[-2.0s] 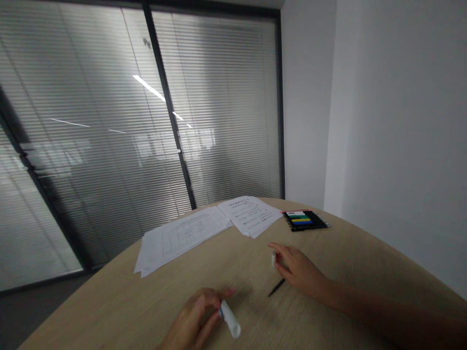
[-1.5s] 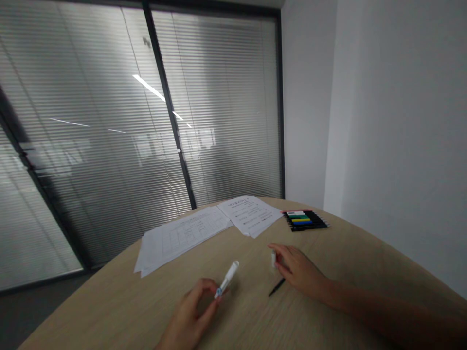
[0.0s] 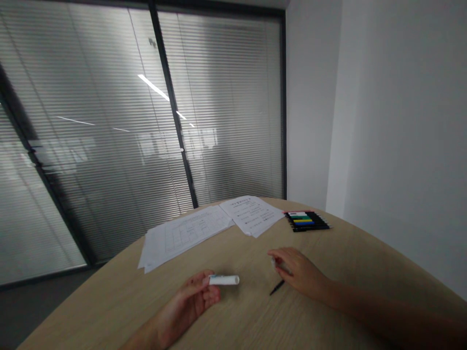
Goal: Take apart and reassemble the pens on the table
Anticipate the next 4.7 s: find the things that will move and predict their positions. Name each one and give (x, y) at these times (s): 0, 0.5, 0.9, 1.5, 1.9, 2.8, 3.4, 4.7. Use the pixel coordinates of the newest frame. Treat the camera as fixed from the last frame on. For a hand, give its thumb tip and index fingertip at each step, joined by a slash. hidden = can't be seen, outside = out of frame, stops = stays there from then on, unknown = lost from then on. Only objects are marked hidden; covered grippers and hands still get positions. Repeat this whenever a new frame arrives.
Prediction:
white pen barrel with clip: (223, 280) (224, 278) (224, 278) (215, 265) (222, 272) (226, 279) stops
white pen tip section: (274, 262) (275, 259) (276, 259) (276, 260) (276, 260) (271, 259) (242, 260) (234, 287)
black ink refill: (277, 287) (277, 287) (277, 287) (277, 287) (273, 290) (283, 286) (272, 267) (262, 291)
left hand: (212, 283)/(214, 277) (213, 282)/(214, 277) (213, 282)/(214, 276) (210, 270)/(207, 274) (211, 279)/(211, 282) (264, 263)/(267, 250) (248, 259)/(245, 257) (242, 293)/(237, 286)
right hand: (279, 268)/(267, 257) (280, 264)/(269, 246) (281, 266)/(269, 246) (275, 293)/(278, 296) (278, 289)/(282, 292) (291, 273)/(289, 279) (277, 273)/(269, 271) (275, 299)/(265, 296)

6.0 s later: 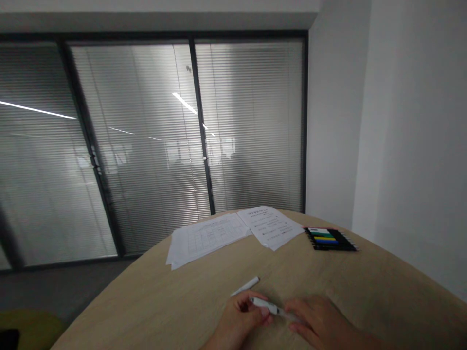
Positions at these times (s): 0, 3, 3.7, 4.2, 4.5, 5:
white pen barrel with clip: (246, 286) (246, 286) (247, 288) (255, 267) (257, 269) (253, 266)
white pen tip section: (264, 305) (286, 343) (290, 282) (286, 286) (285, 295) (284, 299)
black ink refill: (286, 315) hidden (290, 259) (282, 265) (275, 277) (272, 281)
left hand: (269, 311)/(266, 307) (276, 319)/outside (234, 302)/(237, 297) (242, 273)/(242, 282) (239, 262)/(236, 280) (234, 259)/(233, 271)
right hand: (290, 326)/(285, 316) (294, 328)/(287, 335) (289, 291)/(286, 288) (291, 297)/(286, 294) (293, 305)/(286, 303) (293, 310)/(286, 309)

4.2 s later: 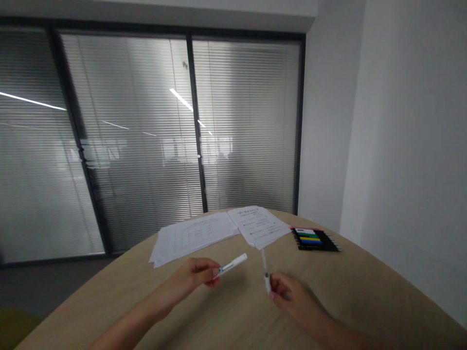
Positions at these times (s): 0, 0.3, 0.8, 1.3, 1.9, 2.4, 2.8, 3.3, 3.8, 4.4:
white pen barrel with clip: (231, 265) (230, 267) (227, 264) (226, 261) (230, 269) (233, 284) (248, 267) (254, 263) (274, 273) (287, 292)
white pen tip section: (268, 285) (265, 294) (264, 298) (264, 298) (264, 300) (260, 306) (262, 294) (260, 288) (265, 309) (280, 332)
black ink refill: (265, 264) (257, 276) (254, 280) (254, 280) (254, 286) (253, 298) hidden hidden hidden hidden
left hand: (222, 272)/(222, 281) (218, 261)/(214, 278) (213, 257)/(212, 270) (212, 255)/(213, 266) (215, 262)/(218, 265) (225, 279)/(227, 277) (248, 295)/(248, 267) (270, 289)/(270, 292) (280, 311)/(274, 320) (294, 340)/(290, 349)
right hand: (271, 297)/(267, 293) (272, 304)/(266, 302) (272, 309)/(265, 308) (271, 308)/(264, 307) (271, 310)/(264, 311) (267, 313)/(259, 313) (266, 304)/(263, 306) (263, 298)/(261, 303) (278, 275)/(267, 248) (281, 285)/(279, 282)

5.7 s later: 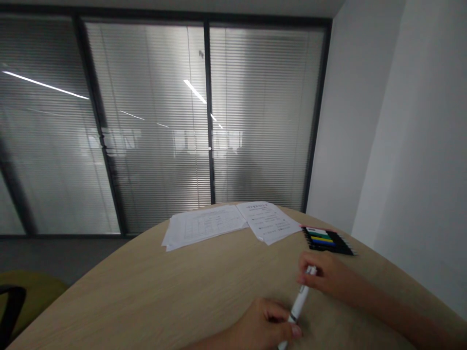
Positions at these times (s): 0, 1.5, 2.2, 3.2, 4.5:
right hand: (295, 277)/(300, 277) (310, 275)/(305, 277) (305, 275)/(311, 283) (310, 283)/(310, 284) (299, 277)/(316, 285)

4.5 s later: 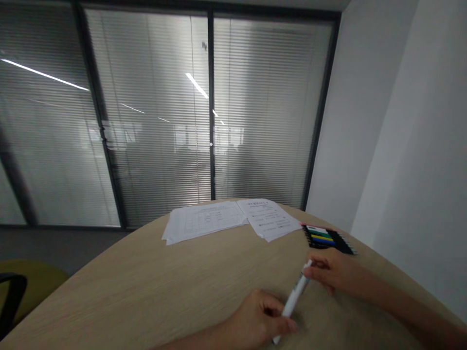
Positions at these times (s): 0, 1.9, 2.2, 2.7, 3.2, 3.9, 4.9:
white pen barrel with clip: (298, 287) (306, 230) (308, 230) (312, 231) (317, 227) (316, 227) (311, 224)
white pen tip section: (279, 332) (300, 259) (302, 258) (304, 259) (304, 254) (304, 256) hidden
right hand: (299, 274)/(316, 282) (313, 203)/(300, 218) (311, 204)/(295, 215) (307, 209)/(308, 221) (317, 203)/(316, 223) (314, 204)/(316, 224) (304, 221)/(306, 228)

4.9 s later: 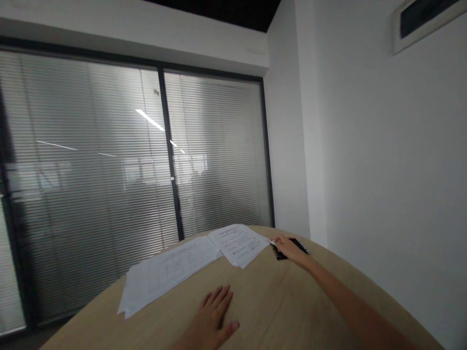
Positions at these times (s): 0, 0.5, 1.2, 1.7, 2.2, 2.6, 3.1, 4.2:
white pen barrel with clip: (274, 243) (285, 260) (284, 259) (288, 260) stops
left hand: (238, 325)/(233, 293) (239, 327)/(232, 294) (239, 327)/(232, 294) (240, 327)/(234, 294) (232, 313)/(222, 286) (226, 313)/(219, 288) stops
right hand: (271, 241)/(274, 246) (286, 260)/(284, 261) (289, 251)/(284, 243) (297, 243)/(297, 234) (245, 282)/(244, 265) (240, 294)/(237, 278) stops

